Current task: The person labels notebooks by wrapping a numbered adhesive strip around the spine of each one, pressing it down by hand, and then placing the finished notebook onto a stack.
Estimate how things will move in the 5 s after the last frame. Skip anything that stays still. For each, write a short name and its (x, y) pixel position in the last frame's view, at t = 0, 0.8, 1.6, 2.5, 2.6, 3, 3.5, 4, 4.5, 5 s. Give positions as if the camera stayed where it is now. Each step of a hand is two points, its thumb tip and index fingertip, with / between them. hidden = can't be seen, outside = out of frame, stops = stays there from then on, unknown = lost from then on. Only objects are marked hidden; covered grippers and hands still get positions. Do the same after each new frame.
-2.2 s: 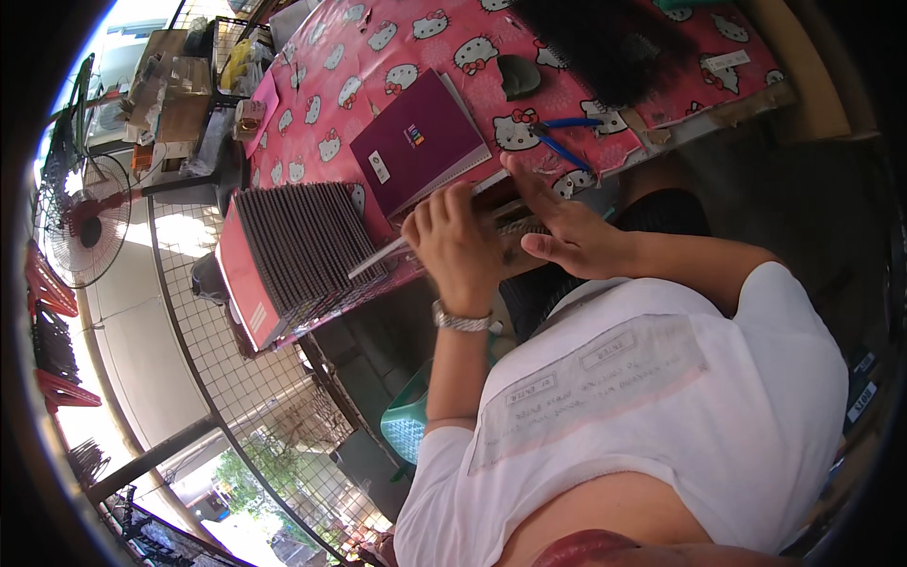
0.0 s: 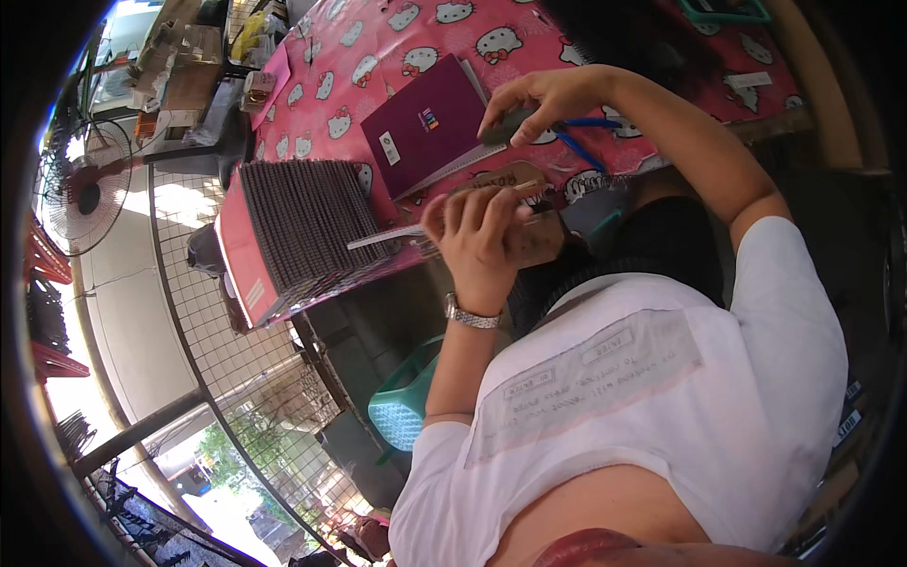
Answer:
dark red notebook: (439, 227) (457, 229) (464, 231) (476, 218) (482, 219) (481, 216) (488, 218) (487, 214) (473, 192) (472, 180)
dark green rubber pad: (510, 128) (517, 191) (493, 203) (453, 192) (478, 183) (427, 195) (418, 214) (408, 202) (532, 59) (534, 59)
blue-handled pliers: (578, 137) (578, 137) (578, 137) (578, 137) (578, 137) (578, 137) (578, 137) (578, 137) (578, 137) (652, 92)
black spiral coil: (588, 187) (601, 180) (582, 191) (560, 188) (562, 187) (540, 186) (535, 194) (517, 198) (492, 164) (468, 146)
left hand: (527, 215)/(512, 189) (510, 222)/(488, 204) (501, 220)/(466, 202) (462, 227)/(436, 215) (460, 229)/(433, 216) (428, 235)/(406, 225) (426, 240)/(410, 226) (423, 238)/(403, 225) (396, 218)/(384, 209) (389, 204)/(381, 196)
right hand: (532, 133)/(506, 116) (546, 195)/(504, 196) (518, 207)/(479, 205) (487, 210)/(456, 205) (490, 210)/(457, 206) (461, 213)/(431, 207) (447, 207)/(412, 213) (436, 227)/(410, 223) (558, 98)/(544, 66) (649, 127)/(644, 68)

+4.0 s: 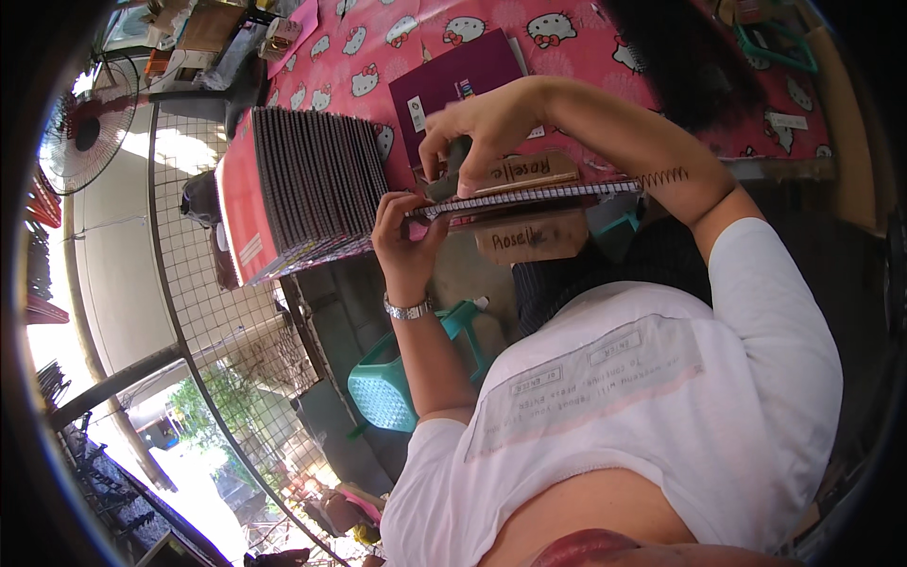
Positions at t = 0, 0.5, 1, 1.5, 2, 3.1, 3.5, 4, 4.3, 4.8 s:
dark red notebook: (522, 203) (514, 177) (512, 163) (527, 150) (394, 151) (235, 197) (245, 195) stops
purple notebook: (453, 78) (453, 78) (453, 78) (453, 78) (453, 78) (453, 78) (453, 78) (453, 78) (453, 78) (487, 83)
dark green rubber pad: (446, 177) (579, 54) stops
blue-handled pliers: (627, 167) (627, 167) (715, 123) (447, 216) (508, 202) (621, 148) stops
black spiral coil: (553, 191) (529, 152) (504, 129) (498, 117) (382, 113) (257, 190) hidden hidden hidden hidden
left hand: (444, 217)/(426, 201) (418, 192)/(407, 181) (411, 177)/(403, 167) (407, 185)/(406, 173) (278, 233)/(272, 224) (246, 236)/(230, 220) (236, 147)/(219, 137) (266, 98)/(259, 108) (427, 77)/(420, 58) (486, 134)/(490, 115)
right hand: (471, 209)/(438, 200) (597, 97)/(588, 63) (698, 147)/(700, 89) (473, 251)/(441, 193) (535, 227)/(500, 158) (658, 45)/(663, 28) outside (685, 31)/(694, 19) (681, 35)/(691, 29) (672, 27)/(681, 23)

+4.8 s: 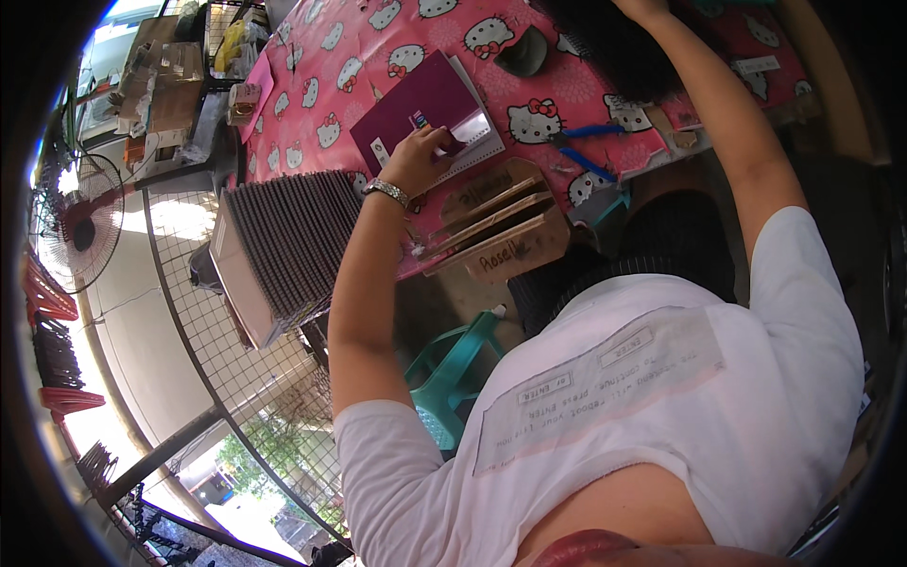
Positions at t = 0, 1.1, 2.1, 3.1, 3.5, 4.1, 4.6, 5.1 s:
purple notebook: (425, 120) (422, 123) (421, 124) (421, 122) (421, 115) (469, 196) (431, 230) (432, 236)
black spiral coil: hidden hidden hidden hidden hidden hidden (529, 243) (536, 171)
left hand: (451, 160)/(450, 139) (435, 135)/(431, 129) (438, 139)/(431, 129) (434, 132)/(427, 126) (440, 143)/(433, 125) (413, 211)/(413, 181) (481, 196)/(474, 182) (496, 198)/(487, 184)
right hand: outside (503, 145)/(496, 140) (491, 135)/(483, 122) (490, 140)/(481, 126) (448, 118)/(441, 107) (598, 101)/(566, 80) (526, 232)/(514, 172) (535, 166)/(507, 166)

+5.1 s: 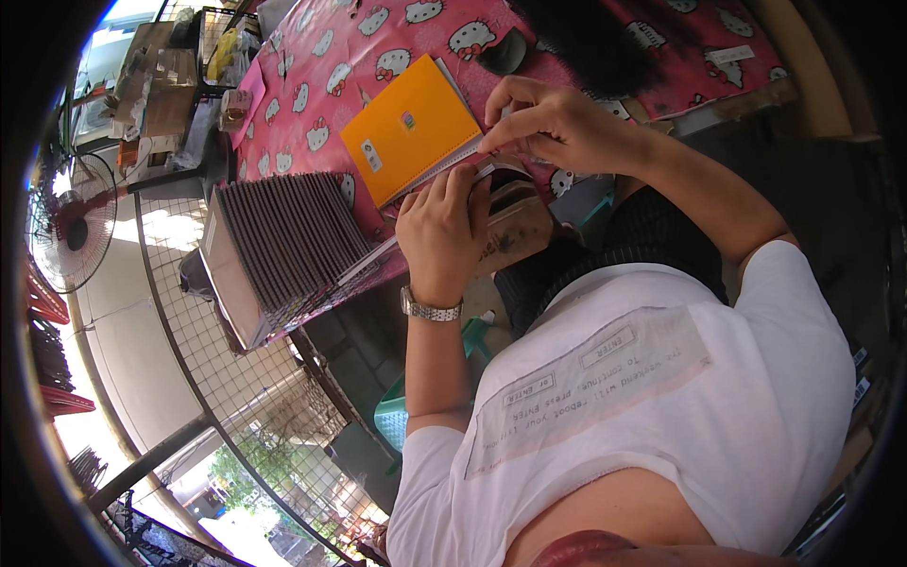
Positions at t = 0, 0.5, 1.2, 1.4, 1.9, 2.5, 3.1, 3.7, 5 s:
purple notebook: (418, 224) (417, 226) (423, 233) (423, 218) (430, 234) (432, 237) (438, 236) (462, 217) (479, 217)
dark green rubber pad: (502, 52) (502, 52) (493, 61) (490, 71) (503, 175) (485, 192) (457, 201) (422, 205) (406, 222)
black spiral coil: (517, 153) (494, 167) (580, 150) (576, 168) (578, 172) (577, 175) (569, 180) (535, 156) (524, 185)
left hand: (479, 182)/(471, 169) (479, 185)/(476, 167) (489, 198)/(487, 187) (495, 205)/(490, 195) (480, 211)/(457, 207) (479, 219)/(453, 206) (471, 222)/(435, 212) (434, 231)/(408, 230) (432, 242)/(398, 235)
right hand: (516, 149)/(489, 148) (515, 168)/(493, 154) (490, 74)/(490, 42) (490, 87)/(478, 60) (522, 197)/(483, 197) (505, 206)/(471, 206) (482, 211)/(456, 206) (435, 220)/(416, 212) (442, 219)/(420, 218)

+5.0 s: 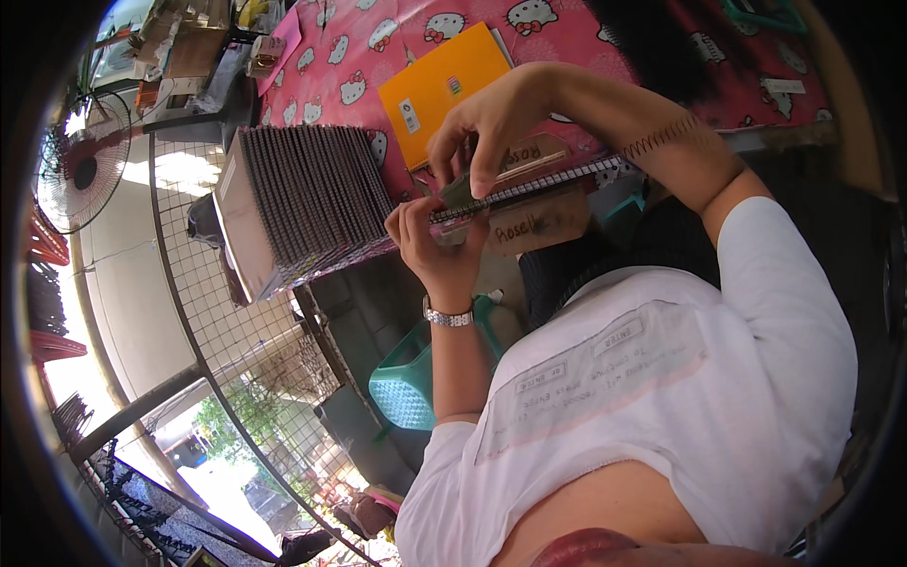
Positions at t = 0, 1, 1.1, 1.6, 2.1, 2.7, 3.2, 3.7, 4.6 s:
purple notebook: (517, 196) (499, 171) (504, 154) (508, 155) (525, 126) (304, 171) (220, 282) (251, 233) (251, 233)
yellow notebook: (442, 89) (442, 89) (442, 89) (442, 89) (442, 89) (442, 89) (442, 89) (459, 84) (466, 88)
dark green rubber pad: (459, 190) (476, 94) (587, 1) stops
blue-handled pliers: (625, 143) (625, 143) (625, 143) (624, 136) (451, 233) (565, 152) (635, 106) stops
black spiral coil: (574, 172) (513, 154) (508, 128) (507, 127) (483, 97) hidden hidden hidden hidden
left hand: (468, 214)/(436, 203) (415, 205)/(399, 197) (405, 200)/(389, 192) (396, 186)/(387, 177) (409, 179)/(400, 174) (233, 329)/(225, 318) (151, 205)/(149, 191) (467, 137)/(459, 105) (390, 98)/(389, 68)
right hand: (489, 192)/(462, 188) (500, 108)/(486, 87) (581, 27)/(585, 4) (608, 123)/(610, 89) (457, 225)/(437, 187) (561, 162)/(550, 127) (504, 68)/(506, 36) (496, 68)/(501, 41) (495, 73)/(485, 39)

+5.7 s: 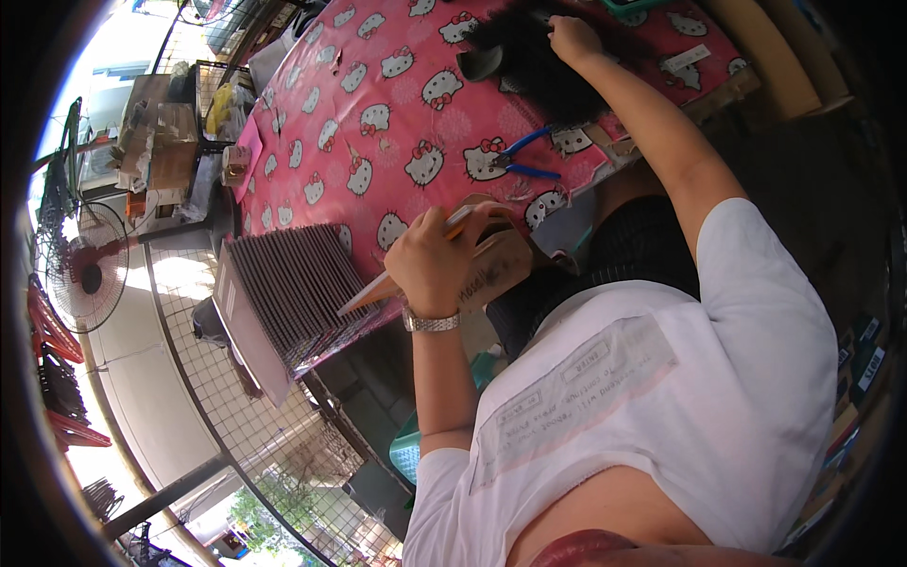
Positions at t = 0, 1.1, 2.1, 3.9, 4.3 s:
yellow notebook: (418, 255) (403, 266) (394, 272) (405, 259) (401, 255)
dark green rubber pad: (480, 62) (480, 62) (480, 62) (428, 213) (415, 215)
black spiral coil: hidden (499, 192) (530, 204) (518, 208) (502, 214)
left hand: (477, 207)/(446, 225) (463, 215)/(456, 205) (469, 221)/(457, 211) (458, 251)/(432, 242) (452, 252)/(417, 245)
right hand: (552, 30)/(553, 24) (503, 185)/(469, 194) (473, 181)/(455, 177) (471, 226)/(440, 230) (460, 236)/(426, 241)

